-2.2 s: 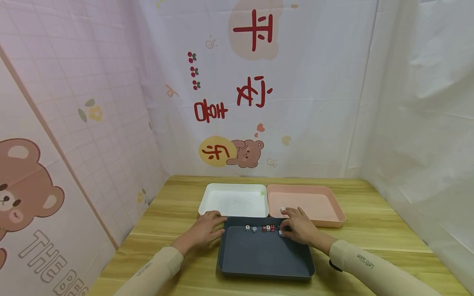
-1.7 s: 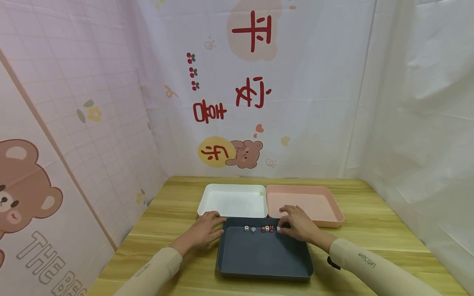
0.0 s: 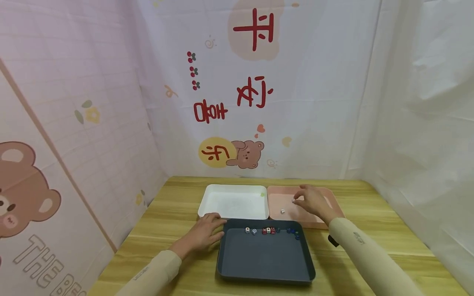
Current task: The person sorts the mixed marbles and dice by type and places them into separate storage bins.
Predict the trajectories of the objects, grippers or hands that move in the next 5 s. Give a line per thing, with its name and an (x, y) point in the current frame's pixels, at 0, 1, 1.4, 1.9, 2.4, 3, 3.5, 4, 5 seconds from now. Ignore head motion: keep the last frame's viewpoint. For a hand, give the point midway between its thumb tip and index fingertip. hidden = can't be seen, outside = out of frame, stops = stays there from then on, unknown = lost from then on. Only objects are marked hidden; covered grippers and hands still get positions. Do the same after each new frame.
white die: (293, 200) (286, 212) stops
right hand: (296, 203) (290, 208) (293, 203) (293, 204) (292, 204) (286, 208) (281, 222) (281, 232) (282, 235)

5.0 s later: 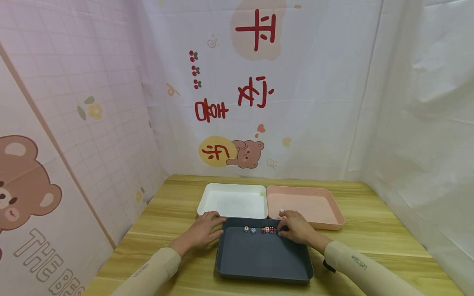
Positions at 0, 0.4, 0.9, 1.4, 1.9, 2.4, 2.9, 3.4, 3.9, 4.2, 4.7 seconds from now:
light blue glass marble: (278, 230) (278, 228) (271, 221) (265, 213) (260, 202) (256, 196) (246, 202) (245, 211) (245, 211) hidden hidden
right hand: (280, 235) (280, 233) (272, 224) (266, 214) (261, 205) (256, 199) (247, 204) (246, 200) (257, 195) (264, 193) (269, 199)

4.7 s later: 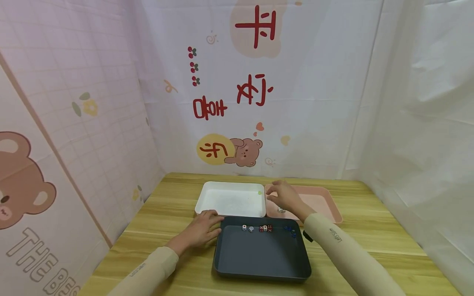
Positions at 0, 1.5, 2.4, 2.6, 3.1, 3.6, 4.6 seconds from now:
teal glass marble: (285, 228) (285, 228) (284, 229) (284, 229) (282, 229) (281, 228) (270, 213)
right hand: (268, 198) (288, 230) (287, 232) (286, 232) (285, 232) (284, 231) (272, 214)

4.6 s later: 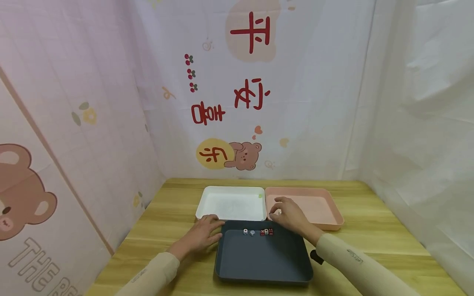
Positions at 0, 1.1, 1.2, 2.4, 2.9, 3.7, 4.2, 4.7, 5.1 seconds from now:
teal glass marble: (270, 215) (253, 198) (249, 199) hidden hidden hidden hidden hidden hidden
right hand: (272, 216) (253, 199) (249, 201) (258, 197) (276, 196) (286, 217) (294, 235) (297, 240) (298, 240)

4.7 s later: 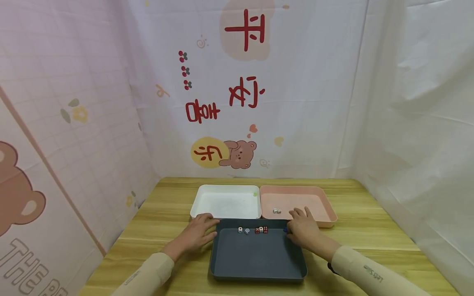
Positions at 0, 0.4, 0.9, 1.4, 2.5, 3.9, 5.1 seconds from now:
blue glass marble: (286, 230) (286, 230) (285, 231) (283, 229) (258, 196) (235, 196) (249, 201)
right hand: (291, 238) (293, 238) (293, 238) (286, 234) (261, 197) (243, 197) (254, 189)

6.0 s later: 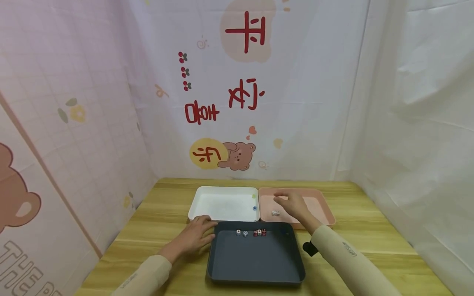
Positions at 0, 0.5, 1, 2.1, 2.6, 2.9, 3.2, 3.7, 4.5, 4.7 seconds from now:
dark blue glass marble: hidden hidden hidden (283, 234) (286, 233) (287, 233) (286, 234) (284, 232) (265, 206) (263, 201)
right hand: (275, 197) (279, 203) (282, 218) (288, 236) (289, 238) (289, 239) (289, 240) (287, 237) (266, 209) (264, 203)

